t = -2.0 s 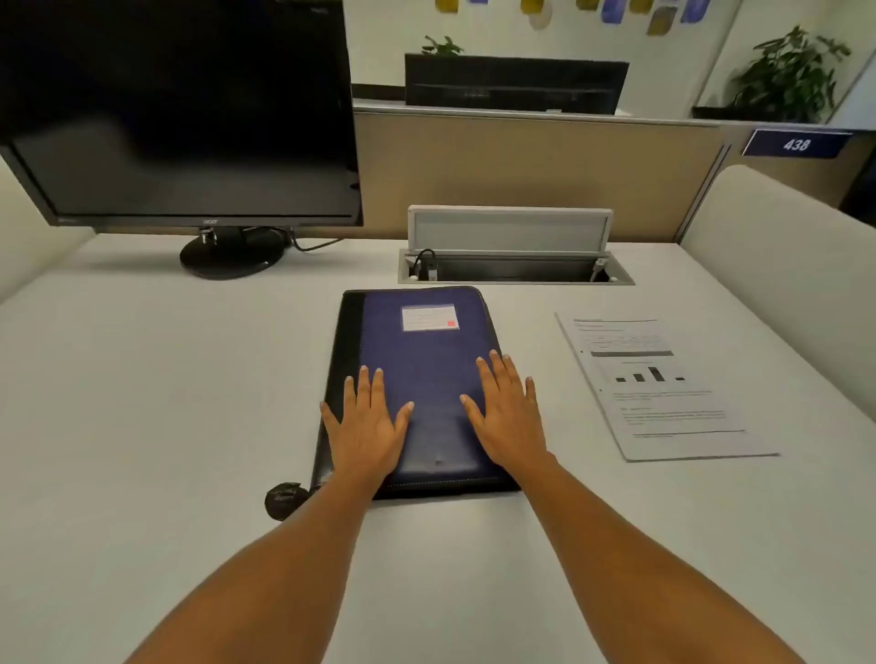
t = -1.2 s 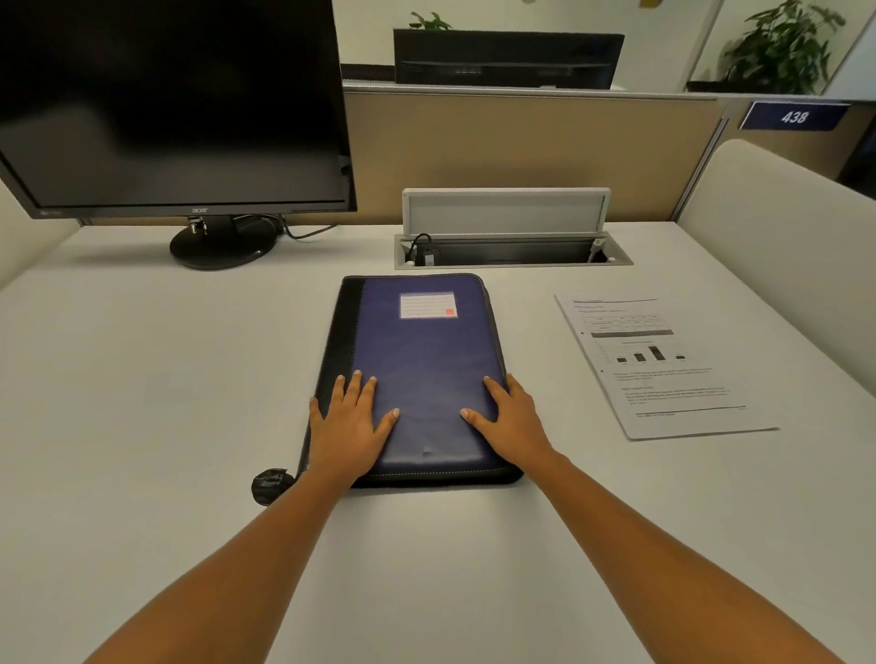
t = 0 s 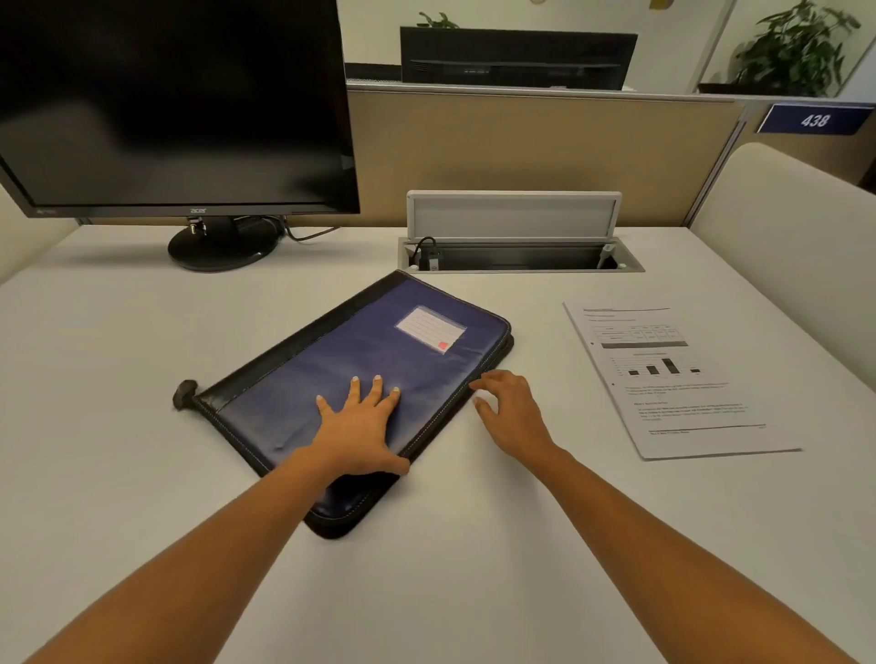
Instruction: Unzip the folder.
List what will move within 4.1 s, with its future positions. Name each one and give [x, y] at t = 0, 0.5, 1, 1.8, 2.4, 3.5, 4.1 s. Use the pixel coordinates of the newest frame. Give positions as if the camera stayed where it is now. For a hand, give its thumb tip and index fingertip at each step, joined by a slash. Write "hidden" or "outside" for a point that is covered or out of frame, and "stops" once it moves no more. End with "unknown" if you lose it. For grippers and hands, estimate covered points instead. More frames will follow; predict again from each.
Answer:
blue zippered folder with black trim: [359, 387] [358, 383] [348, 386] [345, 386] [341, 389] [343, 386] [358, 384]
left hand: [407, 462]/[397, 382] [300, 469]/[356, 395] [409, 410]/[381, 371] [434, 403]/[410, 364] [437, 402]/[409, 363] [436, 401]/[408, 362] [425, 444]/[418, 382]
right hand: [474, 396]/[470, 381] [478, 395]/[494, 369] [475, 423]/[486, 424] [490, 341]/[493, 329] [489, 330]/[481, 327] [495, 414]/[490, 410] [517, 391]/[511, 387]

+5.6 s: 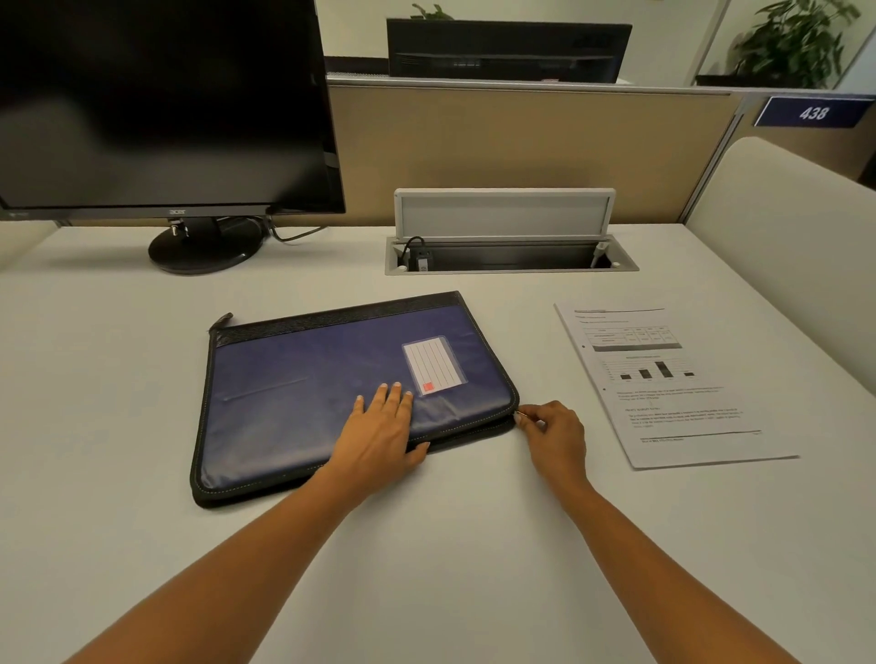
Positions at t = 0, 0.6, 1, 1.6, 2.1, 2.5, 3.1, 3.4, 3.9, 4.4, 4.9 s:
left hand: [426, 435]/[408, 384] [452, 428]/[445, 389] [451, 428]/[443, 390] [451, 431]/[443, 394] [459, 428]/[444, 392] [456, 429]/[442, 392] [457, 431]/[441, 394] [456, 432]/[442, 394] [455, 431]/[441, 392] [453, 431]/[439, 393] [441, 432]/[437, 394]
right hand: [520, 411]/[522, 405] [524, 387]/[522, 383] [527, 394]/[526, 392] [522, 416]/[523, 412] [519, 418]/[518, 417] [517, 422]/[518, 419] [517, 423]/[516, 422] [513, 426]/[514, 426] [509, 430]/[510, 430] [503, 434]/[505, 431] [514, 416]/[515, 431]

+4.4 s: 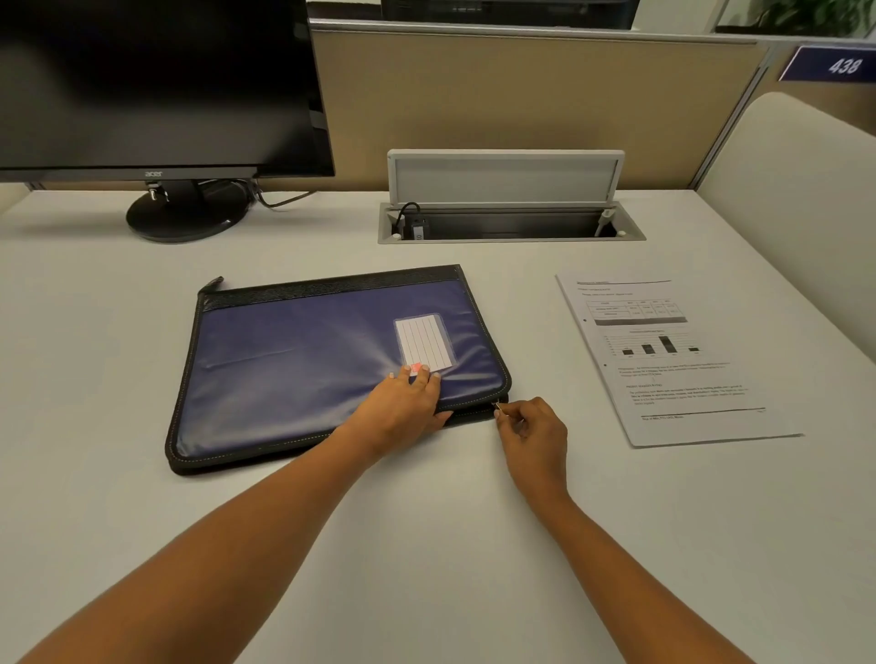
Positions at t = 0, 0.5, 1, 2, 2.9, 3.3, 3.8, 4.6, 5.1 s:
blue zippered folder with black trim: [334, 363] [332, 365] [333, 364] [334, 364] [333, 362] [335, 362] [336, 363] [343, 359] [358, 348]
left hand: [447, 408]/[433, 369] [434, 409]/[430, 369] [435, 407]/[429, 373] [440, 408]/[429, 373] [447, 403]/[428, 387] [449, 401]/[431, 383] [450, 402]/[431, 387] [390, 422]/[388, 368] [408, 414]/[390, 365]
right hand: [499, 411]/[501, 407] [510, 392]/[511, 408] [520, 376]/[524, 396] [501, 410]/[500, 425] [520, 364]/[522, 385] [519, 400]/[526, 420] [467, 423]/[465, 431] [497, 392]/[498, 415] [513, 364]/[513, 360]

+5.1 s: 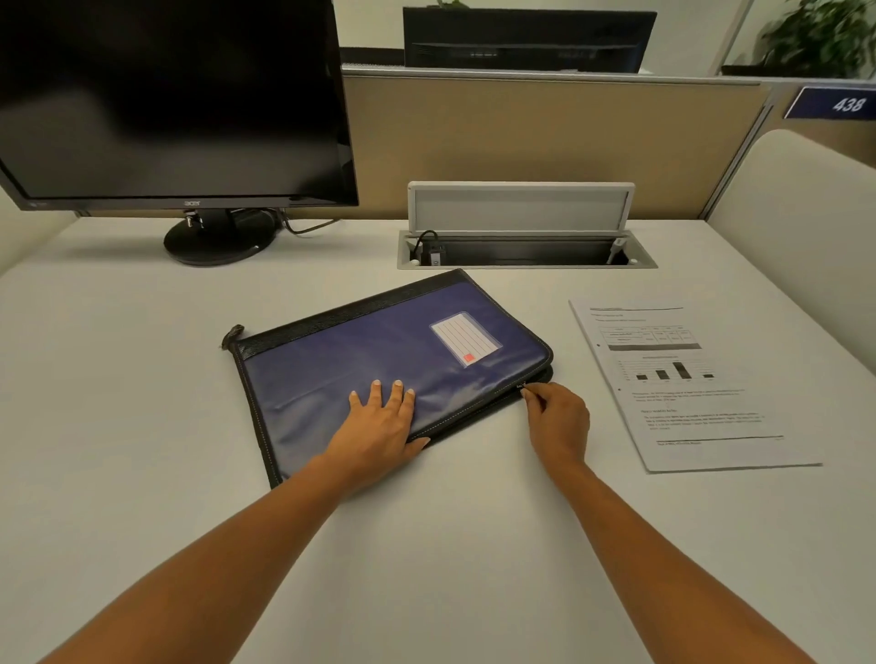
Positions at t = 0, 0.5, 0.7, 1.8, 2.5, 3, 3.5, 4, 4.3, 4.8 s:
blue zippered folder with black trim: [378, 368] [377, 368] [377, 369] [425, 361] [425, 361] [420, 357] [413, 349] stops
left hand: [425, 434]/[408, 385] [425, 432]/[408, 386] [426, 432]/[409, 384] [428, 505]/[451, 410] [439, 486]/[452, 405] [455, 472]/[458, 398] [465, 459]/[458, 387] [463, 469]/[456, 388] [461, 460]/[457, 387] [461, 459]/[455, 387]
right hand: [528, 387]/[528, 383] [489, 412]/[487, 405] [459, 426]/[456, 420] [536, 373]/[535, 375] [520, 399]/[516, 391] [504, 422]/[496, 419] [498, 437]/[491, 430] [494, 429]/[492, 425] [490, 436]/[488, 434] [480, 465]/[479, 461]

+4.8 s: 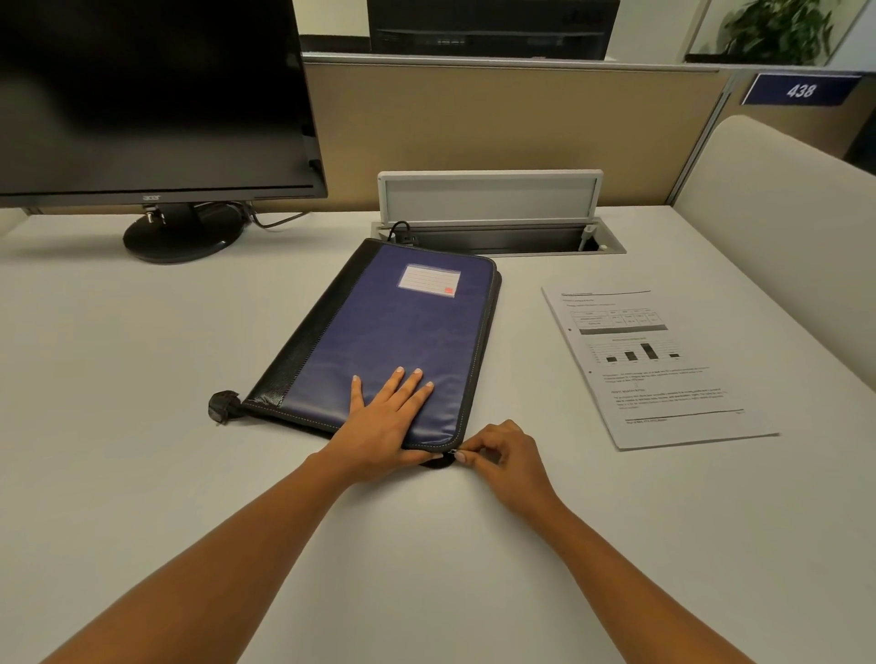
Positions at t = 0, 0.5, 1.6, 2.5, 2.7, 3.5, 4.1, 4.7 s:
blue zippered folder with black trim: [386, 340] [408, 330] [416, 326] [413, 327] [414, 326] [399, 330] stops
left hand: [437, 446]/[430, 375] [396, 420]/[392, 368] [408, 407]/[399, 366] [431, 417]/[431, 438] [422, 426]/[424, 443] [386, 430]/[380, 448] [381, 429]/[380, 449] [374, 438]/[380, 452]
right hand: [456, 451]/[454, 447] [514, 409]/[512, 411] [438, 427]/[438, 423] [433, 440]/[430, 429] [444, 418]/[444, 424] [480, 381]/[505, 404] stops

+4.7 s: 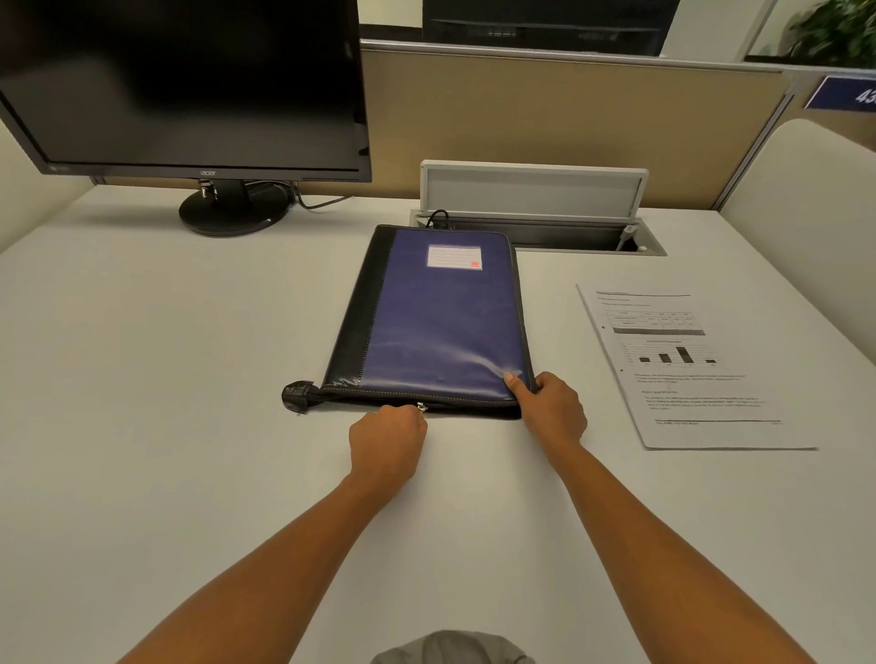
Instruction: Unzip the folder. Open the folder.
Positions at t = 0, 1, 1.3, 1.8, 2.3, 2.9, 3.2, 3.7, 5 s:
blue zippered folder with black trim: [435, 315] [442, 317] [443, 316] [442, 317] [444, 318] [443, 319] [443, 317] [454, 305] [346, 330]
left hand: [403, 415]/[408, 429] [350, 402]/[347, 423] [349, 401]/[346, 421] [349, 403]/[344, 426] [307, 412]/[304, 434] [303, 410]/[291, 443] [350, 411]/[322, 381] [392, 386]/[364, 361] [273, 378]/[285, 412]
right hand: [508, 371]/[530, 396] [519, 370]/[541, 393] [520, 370]/[541, 392] [521, 371]/[541, 393] [521, 371]/[542, 390] [521, 370]/[540, 392] [522, 369]/[538, 390] [542, 300]/[549, 320] [455, 407]/[455, 373]

